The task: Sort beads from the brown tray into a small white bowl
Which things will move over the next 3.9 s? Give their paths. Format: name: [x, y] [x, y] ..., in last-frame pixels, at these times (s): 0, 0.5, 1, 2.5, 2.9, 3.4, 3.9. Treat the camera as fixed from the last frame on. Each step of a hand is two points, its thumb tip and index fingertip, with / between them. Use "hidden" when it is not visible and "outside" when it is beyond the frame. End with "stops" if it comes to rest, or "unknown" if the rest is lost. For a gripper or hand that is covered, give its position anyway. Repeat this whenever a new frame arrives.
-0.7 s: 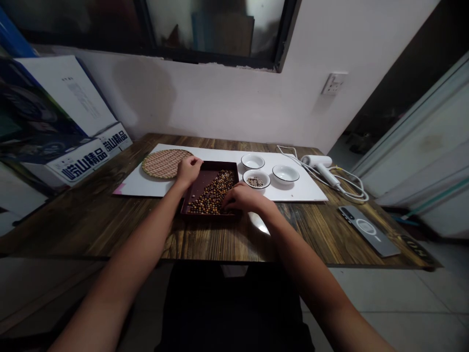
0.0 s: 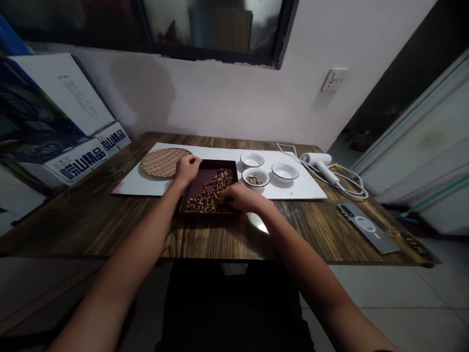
small brown bead: [220, 201] [243, 172] hidden hidden hidden hidden hidden
small brown bead: hidden hidden hidden hidden [220, 202] [253, 169] hidden
right hand: [232, 202]/[221, 205] [250, 174]/[241, 173] [225, 206]/[217, 202] [224, 200]/[220, 192] [229, 202]/[221, 205] [256, 174]/[250, 168] [227, 208]/[217, 203]

